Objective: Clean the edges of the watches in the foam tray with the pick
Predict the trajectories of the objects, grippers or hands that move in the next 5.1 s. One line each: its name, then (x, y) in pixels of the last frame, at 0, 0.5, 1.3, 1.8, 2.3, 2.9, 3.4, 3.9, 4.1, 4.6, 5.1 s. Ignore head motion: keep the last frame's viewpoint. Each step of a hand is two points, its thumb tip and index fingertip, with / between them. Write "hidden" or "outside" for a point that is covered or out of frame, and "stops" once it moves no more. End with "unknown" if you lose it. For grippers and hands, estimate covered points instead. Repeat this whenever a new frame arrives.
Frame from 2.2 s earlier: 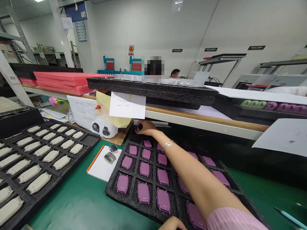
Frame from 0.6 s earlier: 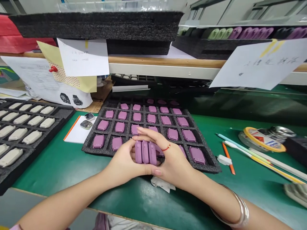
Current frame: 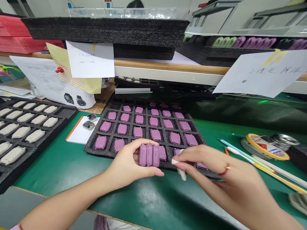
stack of purple watches: (149, 155) (147, 158) (153, 167) (151, 160) (154, 166) (152, 169) (156, 162) (158, 165) (158, 165) (151, 166) (154, 171)
white wiping cloth: (180, 169) (158, 147) (157, 157) (196, 192) stops
left hand: (167, 177)/(157, 147) (165, 180)/(158, 152) (168, 188)/(161, 157) (169, 183)/(159, 149) (176, 195)/(163, 157) (167, 182)/(166, 159) (170, 196)/(155, 131) (169, 172)/(163, 157) (166, 165)/(161, 162) (171, 183)/(162, 167) (165, 182)/(170, 160)
right hand: (175, 165)/(171, 165) (154, 158)/(152, 164) (155, 146)/(152, 150) (176, 163)/(167, 144) (142, 176)/(152, 128) (179, 134)/(156, 122) (142, 176)/(153, 122) (146, 173)/(160, 124) (144, 176)/(160, 123) (145, 173)/(154, 134) (179, 145)/(161, 121)

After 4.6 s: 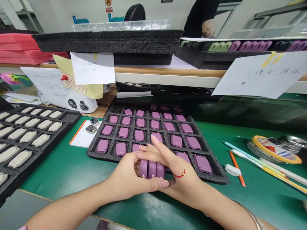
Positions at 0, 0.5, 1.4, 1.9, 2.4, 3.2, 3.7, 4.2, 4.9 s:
stack of purple watches: (152, 169) (154, 174) (145, 164) (140, 165) (138, 169) (136, 165) (132, 160) (133, 165) (134, 171)
purple smartwatch: hidden hidden (155, 164) (149, 165) (149, 168) (152, 166) (172, 141) hidden hidden
purple smartwatch: hidden hidden hidden hidden hidden hidden (135, 155) (143, 160) (146, 166)
left hand: (172, 187)/(163, 170) (166, 186)/(169, 163) (155, 151)/(159, 160) (144, 142)/(160, 154) (144, 144)/(158, 159) (144, 147)/(154, 157) (139, 139)/(144, 151) (138, 137)/(150, 156) (138, 140)/(157, 161)
right hand: (145, 176)/(153, 137) (177, 148)/(160, 124) (145, 177)/(144, 140) (186, 137)/(187, 142) (174, 166)/(170, 162) (148, 178)/(150, 150) (170, 145)/(169, 135) (145, 171)/(149, 165) (177, 151)/(178, 148)

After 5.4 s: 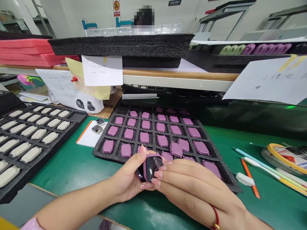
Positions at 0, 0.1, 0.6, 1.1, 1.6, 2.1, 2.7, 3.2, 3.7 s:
stack of purple watches: (141, 171) (141, 171) (142, 171) (147, 166) (154, 164) (156, 167) (157, 168) (161, 174) (176, 145)
purple smartwatch: (153, 167) (153, 168) (155, 170) (176, 147) (177, 147) (179, 147) (179, 147) (179, 147) hidden
left hand: (148, 144)/(162, 165) (149, 144)/(161, 165) (151, 143)/(161, 162) (161, 149)/(159, 160) (153, 144)/(162, 163) (152, 144)/(173, 162) (153, 144)/(173, 162) (155, 150)/(161, 166) (153, 143)/(157, 156)

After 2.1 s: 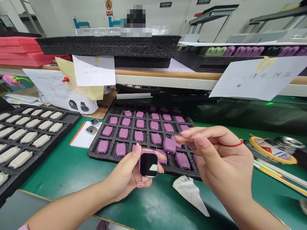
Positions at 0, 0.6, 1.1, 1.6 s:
stack of purple watches: (149, 164) (149, 165) (153, 171) (168, 142)
left hand: (144, 142)/(164, 158) (145, 142)/(164, 158) (146, 147)/(153, 162) (145, 141)/(150, 154)
right hand: (192, 136)/(192, 140) (179, 186)/(154, 181) (145, 178)/(145, 154) (164, 150)/(162, 136)

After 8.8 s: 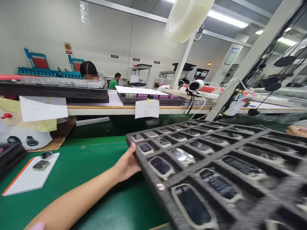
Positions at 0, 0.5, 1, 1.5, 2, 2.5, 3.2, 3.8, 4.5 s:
foam tray of beige watches: (225, 163) (147, 173) (106, 178) (114, 171) stops
orange pick: hidden (161, 155) (161, 155) (160, 146) (148, 130) (143, 130) (140, 128) (134, 132) (137, 131)

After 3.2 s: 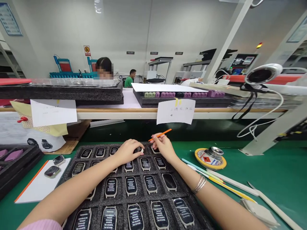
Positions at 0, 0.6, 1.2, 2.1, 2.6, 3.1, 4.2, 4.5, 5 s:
orange pick: (160, 135) (152, 138) (157, 138) (154, 140) (150, 137) (140, 140) (131, 138) (126, 141) (126, 142)
left hand: (143, 153)/(144, 150) (143, 154)/(141, 144) (146, 156)/(144, 150) (142, 153)/(143, 149) (133, 158)/(132, 153) (130, 156)/(128, 145) (116, 156)/(116, 152) (115, 156)/(113, 148) (115, 154)/(114, 150)
right hand: (150, 135)/(150, 135) (143, 140)/(142, 139) (145, 139)/(144, 138) (144, 141)/(142, 140) (141, 136)/(140, 136) (130, 139)/(129, 138) (121, 139)/(121, 139) (116, 142)/(116, 142) (116, 143)/(116, 143)

